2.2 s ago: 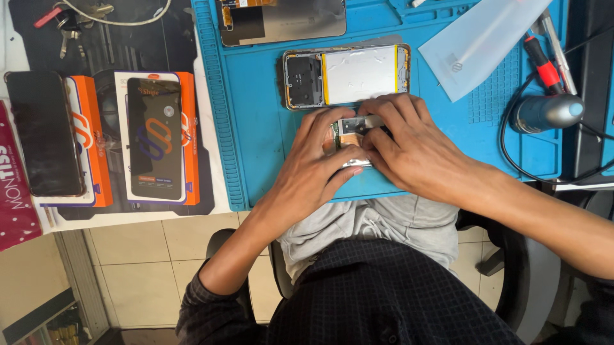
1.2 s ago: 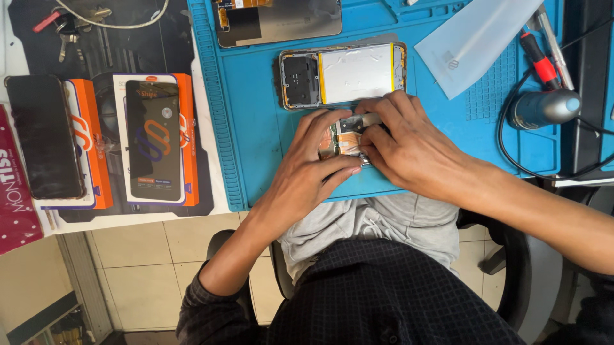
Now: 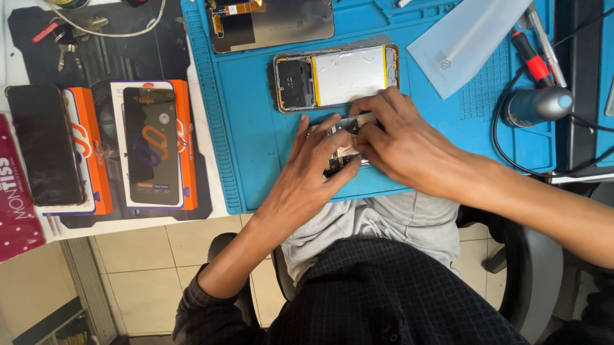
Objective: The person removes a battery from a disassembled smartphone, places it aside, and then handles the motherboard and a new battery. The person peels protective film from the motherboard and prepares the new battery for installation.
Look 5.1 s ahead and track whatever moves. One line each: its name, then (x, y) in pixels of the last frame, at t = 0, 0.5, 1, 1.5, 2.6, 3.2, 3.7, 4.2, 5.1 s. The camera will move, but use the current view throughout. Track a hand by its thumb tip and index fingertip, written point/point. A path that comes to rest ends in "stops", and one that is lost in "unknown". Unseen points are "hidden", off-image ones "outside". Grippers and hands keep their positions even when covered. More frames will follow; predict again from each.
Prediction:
left hand: (353, 173)/(356, 151) (346, 172)/(350, 168) (342, 178)/(349, 169) (342, 180)/(351, 169) (348, 176)/(353, 167) (356, 179)/(347, 172) (373, 184)/(337, 123) (364, 183)/(339, 101) (363, 185)/(341, 107)
right hand: (360, 155)/(366, 142) (362, 167)/(355, 153) (375, 151)/(362, 141) (368, 148)/(362, 139) (373, 141)/(357, 123) (399, 165)/(395, 151) (395, 160)/(399, 151) (402, 168)/(393, 152) (397, 154)/(392, 142)

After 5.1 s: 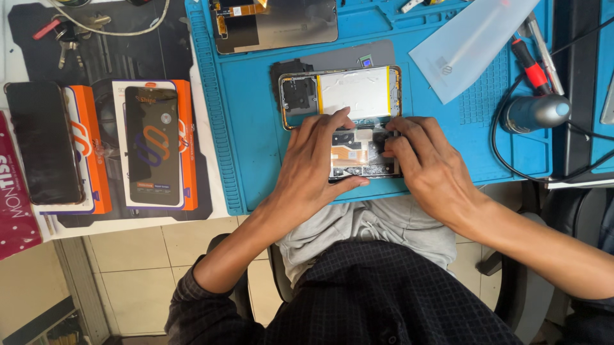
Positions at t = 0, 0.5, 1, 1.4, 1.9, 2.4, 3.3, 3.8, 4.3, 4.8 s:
clear protective film: hidden hidden (364, 143) (365, 142) (364, 139) (365, 136) (368, 131) (369, 135) stops
left hand: (366, 187)/(345, 110) (365, 187)/(346, 111) (364, 188)/(346, 116) (366, 190)/(346, 120) (364, 190)/(347, 122) (367, 192)/(349, 130) (350, 142)/(342, 141) (341, 133)/(343, 141) (354, 156)/(348, 154) (350, 159)/(342, 152)
right hand: (399, 157)/(394, 145) (399, 149)/(395, 142) (398, 142)/(395, 138) (400, 137)/(397, 135) (402, 132)/(398, 126) (403, 132)/(397, 121) (403, 129)/(398, 120) (407, 130)/(403, 129) (397, 137)/(402, 141) (390, 161)/(401, 151)

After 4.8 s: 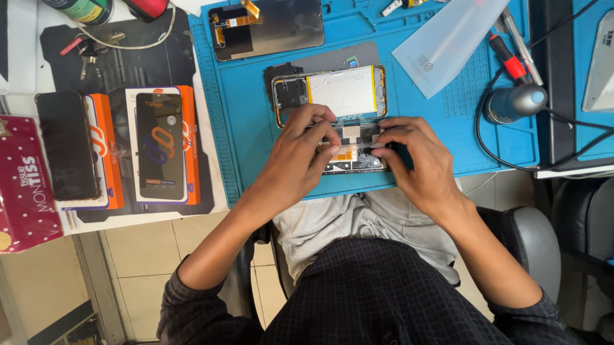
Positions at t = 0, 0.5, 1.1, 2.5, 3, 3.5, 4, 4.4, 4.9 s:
clear protective film: (357, 130) (354, 123) (354, 122) (349, 122) (349, 122) (348, 120) (351, 117) (349, 122) (348, 123)
left hand: (338, 150)/(330, 144) (324, 127)/(326, 121) (330, 122)/(325, 120) (322, 111)/(322, 112) (324, 108)/(324, 107) (323, 109)/(324, 106) (330, 107)/(324, 109) (326, 121)/(319, 119) (306, 163)/(297, 144)
right hand: (378, 151)/(385, 140) (378, 128)/(383, 104) (384, 124)/(378, 111) (378, 119)/(378, 114) (382, 121)/(377, 116) (379, 118)/(380, 115) (377, 116)/(383, 106) (374, 117)/(382, 107) (373, 121)/(377, 101)

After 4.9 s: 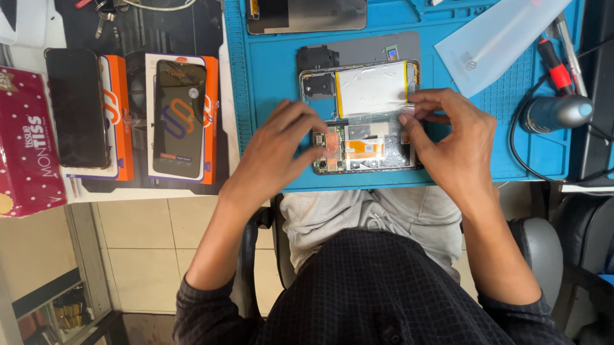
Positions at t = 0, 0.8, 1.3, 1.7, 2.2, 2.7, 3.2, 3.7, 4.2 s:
silver battery with yellow edges: (371, 90) (371, 90) (373, 91) (371, 89) (374, 63) (381, 60) stops
phone midframe with black cover plate: (359, 93) (360, 89) (360, 93) (360, 90) (361, 64) (367, 62) stops
clear protective film: (377, 115) (378, 115) (381, 123) (381, 127) (382, 124) (388, 122) (392, 121) (393, 123) (392, 128)
left hand: (328, 153)/(322, 132) (322, 127)/(321, 102) (306, 134)/(319, 95) (312, 129)/(319, 47) (315, 102)/(317, 29) (361, 135)/(361, 107) (373, 123)/(366, 112) (366, 124)/(366, 120) (348, 136)/(363, 121)
right hand: (404, 115)/(413, 96) (406, 115)/(420, 100) (411, 120)/(423, 110) (411, 131)/(421, 119) (413, 125)/(424, 114) (415, 121)/(422, 105) (414, 123)/(421, 105) (410, 134)/(424, 100) (414, 128)/(422, 120)

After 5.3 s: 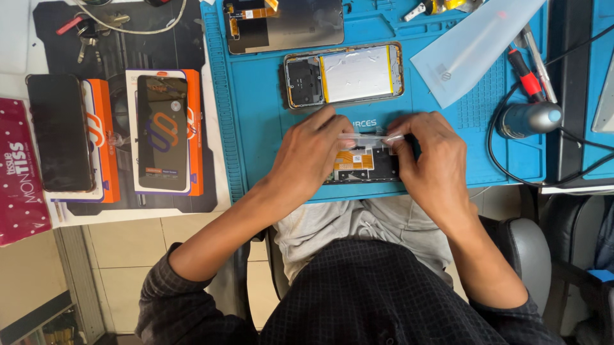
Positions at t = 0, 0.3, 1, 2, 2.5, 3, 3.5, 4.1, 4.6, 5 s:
clear protective film: (370, 139) (368, 139) (368, 139) (367, 135) (368, 134) (371, 127) (375, 127) (381, 124) (380, 126) (362, 127)
left hand: (346, 145)/(343, 140) (344, 142)/(343, 141) (344, 140)/(342, 140) (342, 138)/(340, 136) (345, 138)/(343, 135) (352, 128)/(344, 124) (350, 132)/(353, 127) (377, 150)/(362, 132) (373, 143)/(361, 130) (328, 187)/(327, 120)
right hand: (396, 140)/(396, 137) (389, 139)/(395, 141) (398, 141)/(394, 139) (399, 137)/(392, 135) (389, 135)/(397, 128) (386, 139)/(397, 111) (388, 139)/(394, 115) (393, 141)/(393, 106) (395, 146)/(389, 102) (388, 152)/(380, 124)

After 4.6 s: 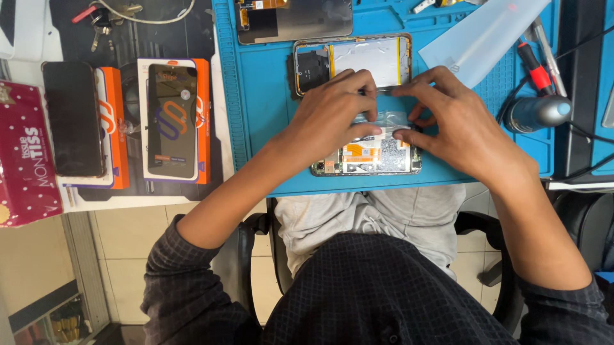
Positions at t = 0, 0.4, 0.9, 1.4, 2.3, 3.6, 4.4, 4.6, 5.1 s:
phone chassis with motherboard: (366, 152) (362, 147) (357, 147) (330, 143) (320, 83) (249, 83) (227, 66) (255, 57) (339, 61)
silver battery with yellow edges: (366, 61) (366, 61) (351, 60) (361, 61) (439, 10) (396, 48) (387, 27) (385, 28) (469, 31)
phone midframe with black cover plate: (352, 64) (352, 64) (343, 60) (348, 62) (379, 21) (332, 30) (336, 78) stops
clear protective film: (387, 119) (368, 119) (368, 119) (339, 116) (324, 43) (238, 39) (208, 21) (245, 9) (350, 24)
left hand: (379, 135)/(367, 121) (332, 177)/(333, 110) (322, 183)/(319, 108) (295, 184)/(288, 112) (274, 137)/(264, 48) (227, 137)/(174, 69) (208, 128)/(141, 63) (230, 117)/(177, 44) (298, 102)/(294, 32)
right hand: (401, 138)/(396, 94) (393, 143)/(387, 115) (370, 92)/(360, 69) (373, 80)/(361, 31) (440, 16)/outside (336, 103)/(400, 23) (392, 106)/(381, 8) (391, 104)/(376, 8) (472, 55)/(479, 30)

